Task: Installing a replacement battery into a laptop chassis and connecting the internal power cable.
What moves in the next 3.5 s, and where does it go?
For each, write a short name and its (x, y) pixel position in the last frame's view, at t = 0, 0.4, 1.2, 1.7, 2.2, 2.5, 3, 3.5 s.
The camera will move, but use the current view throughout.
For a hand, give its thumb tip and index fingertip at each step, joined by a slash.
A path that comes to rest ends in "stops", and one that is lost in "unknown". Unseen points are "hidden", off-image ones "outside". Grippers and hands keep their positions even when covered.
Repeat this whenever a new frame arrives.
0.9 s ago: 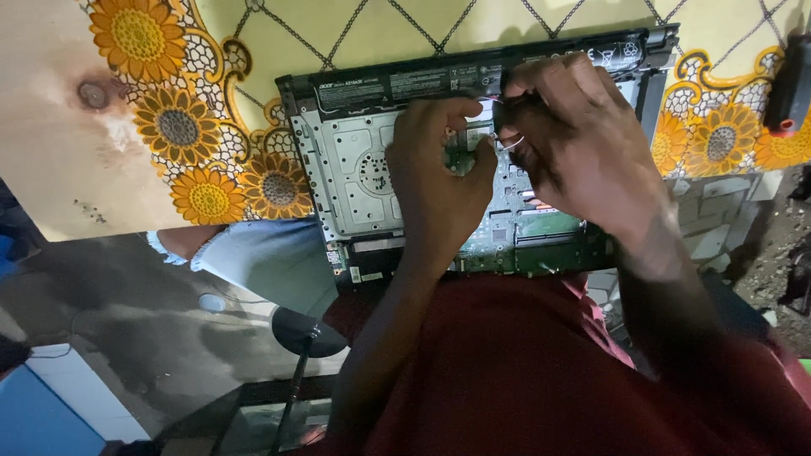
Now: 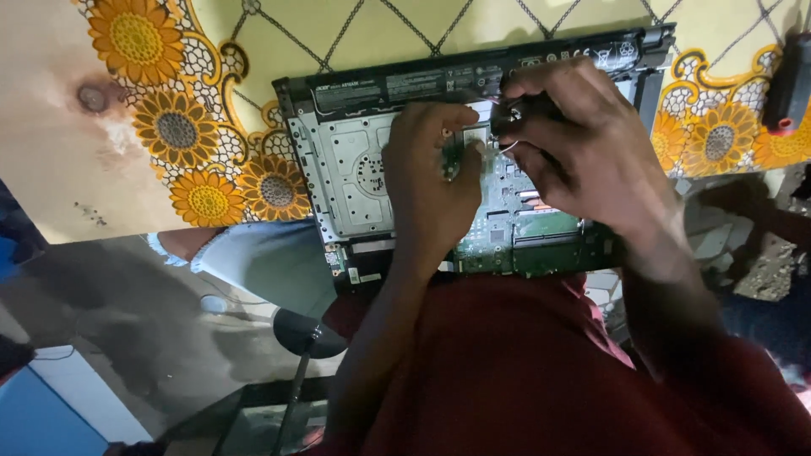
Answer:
thin cable with small white connector: (508, 147) (503, 150) (495, 148) (490, 146) stops
left hand: (475, 152)/(472, 118) (474, 161)/(475, 128) (484, 163)/(483, 154) (475, 167)/(481, 143) (475, 161)/(475, 130) stops
right hand: (516, 143)/(509, 138) (510, 151)/(512, 152) (506, 154)/(515, 156) (508, 147)/(518, 153) (505, 149)/(522, 155) (503, 149)/(518, 153) (508, 152)/(514, 149) (502, 149)/(522, 155)

